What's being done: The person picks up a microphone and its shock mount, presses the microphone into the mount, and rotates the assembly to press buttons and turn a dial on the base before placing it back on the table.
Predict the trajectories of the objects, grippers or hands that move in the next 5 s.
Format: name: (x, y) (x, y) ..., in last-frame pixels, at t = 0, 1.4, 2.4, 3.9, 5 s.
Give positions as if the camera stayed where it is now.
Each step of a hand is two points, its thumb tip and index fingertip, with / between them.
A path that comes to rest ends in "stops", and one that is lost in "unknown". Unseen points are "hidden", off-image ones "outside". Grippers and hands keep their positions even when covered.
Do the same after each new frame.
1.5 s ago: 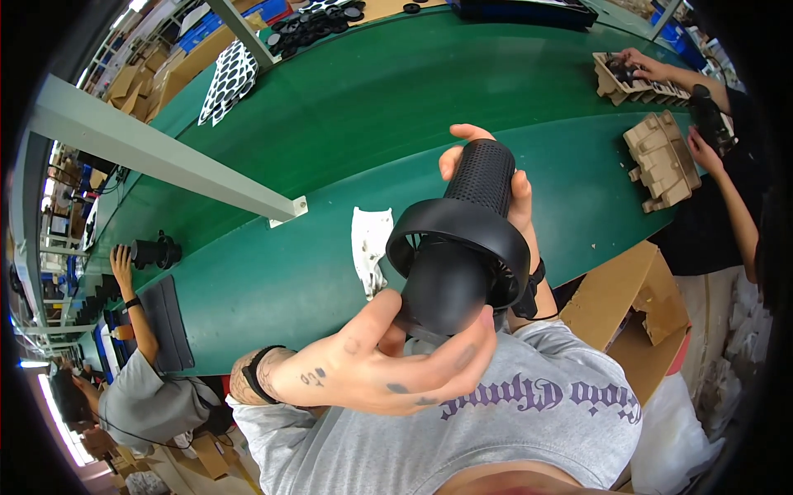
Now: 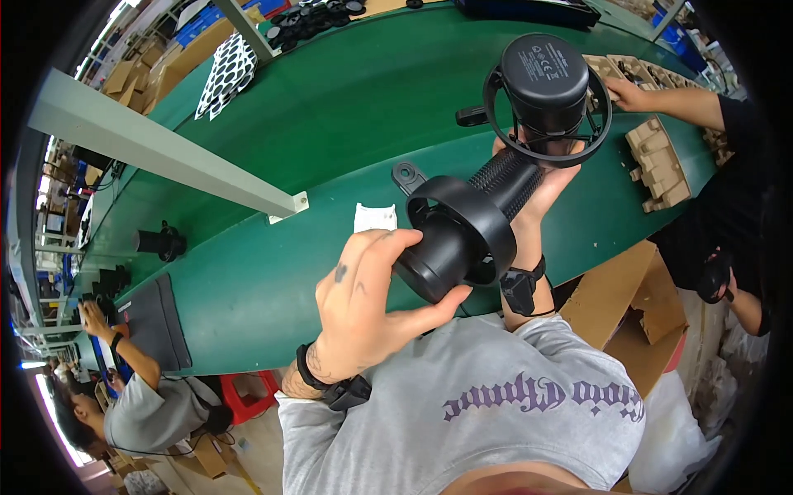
black microphone with shock mount: (471, 223) (493, 244) (565, 147) stops
black microphone with shock mount: (546, 105) (531, 104) (556, 204) (595, 203) (595, 203)
black microphone with shock mount: (160, 241) (160, 241) (160, 241) (194, 216) (405, 194)
left hand: (443, 283)/(411, 229) (459, 325)/(476, 328) (354, 288)/(372, 291) (179, 196)/(162, 200) (419, 263)/(409, 223)
right hand: (584, 148)/(538, 118) (554, 143)/(522, 112) (603, 155)/(618, 128) (405, 224)/(400, 221) (451, 169)/(397, 179)

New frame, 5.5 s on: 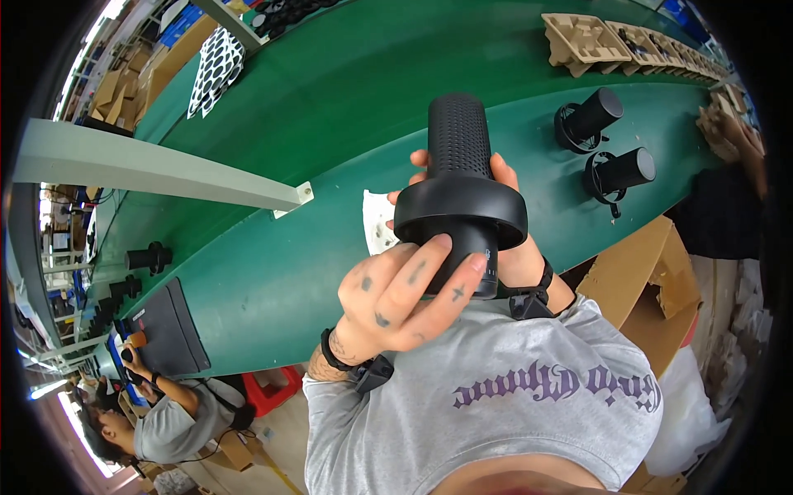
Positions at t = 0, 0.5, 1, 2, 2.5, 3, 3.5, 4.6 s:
black microphone with shock mount: (460, 198) (492, 165) (333, 109) (363, 116) (389, 115) (459, 165) (488, 167) (498, 185)
left hand: (460, 271)/(477, 258) (457, 282)/(422, 202) (413, 168)/(364, 116) (425, 179)/(344, 116) (427, 180)/(356, 121) (438, 229)/(389, 168) (475, 246)/(440, 223) (493, 273)/(511, 291)
right hand: (489, 147)/(417, 156) (547, 161)/(447, 109) (411, 190)/(413, 127) (441, 244)/(412, 194) (439, 200)/(432, 167) (618, 112)/(531, 42) (574, 70)/(516, 43) (555, 45)/(511, 31)

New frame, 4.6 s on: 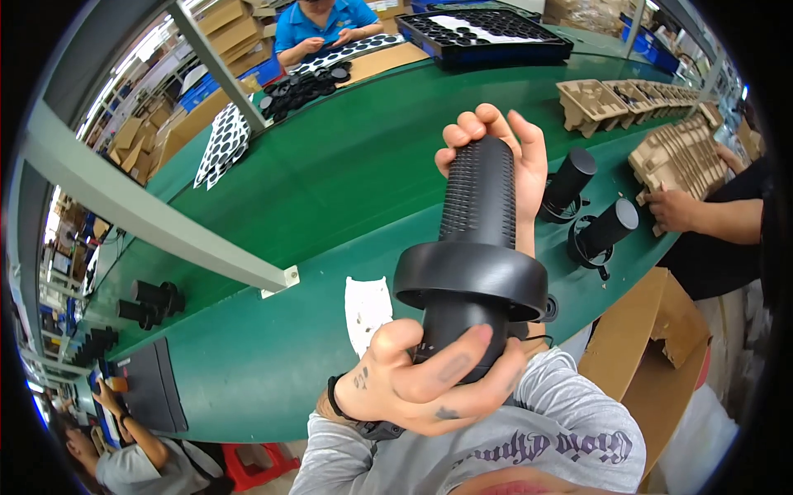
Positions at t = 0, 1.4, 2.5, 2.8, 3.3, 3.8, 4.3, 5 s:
black microphone with shock mount: (473, 260) (502, 196) stops
black microphone with shock mount: (157, 296) (157, 296) (189, 308) (324, 338) (397, 299) (448, 278) (461, 283) (480, 272)
left hand: (471, 346)/(491, 364) (191, 279)/(164, 291) (220, 355)/(178, 381) (307, 391)/(298, 411) (418, 397)/(373, 415) (454, 380)/(482, 403) (467, 388)/(478, 405) (467, 361)/(490, 361)
right hand: (522, 117)/(479, 110) (512, 162)/(512, 134) (369, 224)/(348, 170) (390, 232)/(322, 213) (480, 161)/(440, 171) (509, 138)/(467, 141) (516, 132)/(474, 140) (531, 127)/(526, 164)

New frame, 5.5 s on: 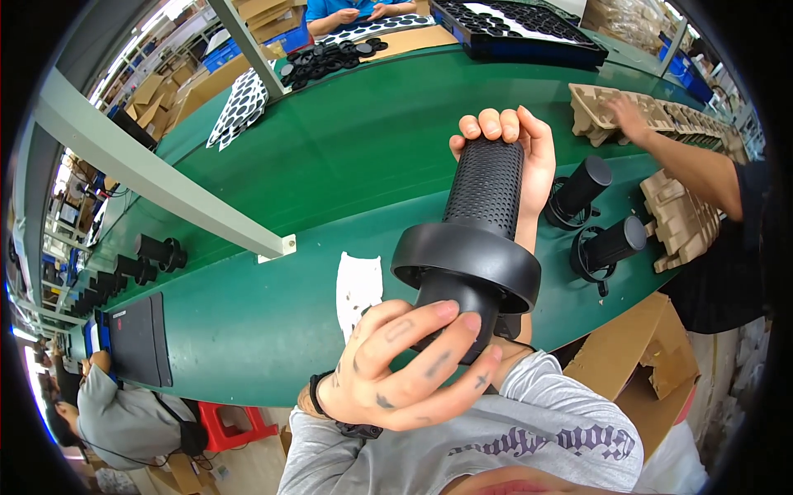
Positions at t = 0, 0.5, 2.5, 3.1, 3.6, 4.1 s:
black microphone with shock mount: (471, 250) (463, 250) (459, 254) (460, 248) (447, 253) (449, 207)
left hand: (463, 344)/(491, 356) (468, 354)/(481, 366) (477, 358)/(488, 352) (482, 354)/(491, 347) (472, 357)/(477, 351) (428, 340)/(426, 314)
right hand: (525, 108)/(514, 142) (506, 107)/(489, 135) (496, 135)/(488, 142) (484, 133)/(486, 163) (472, 136)/(473, 166) (543, 146)/(471, 64)

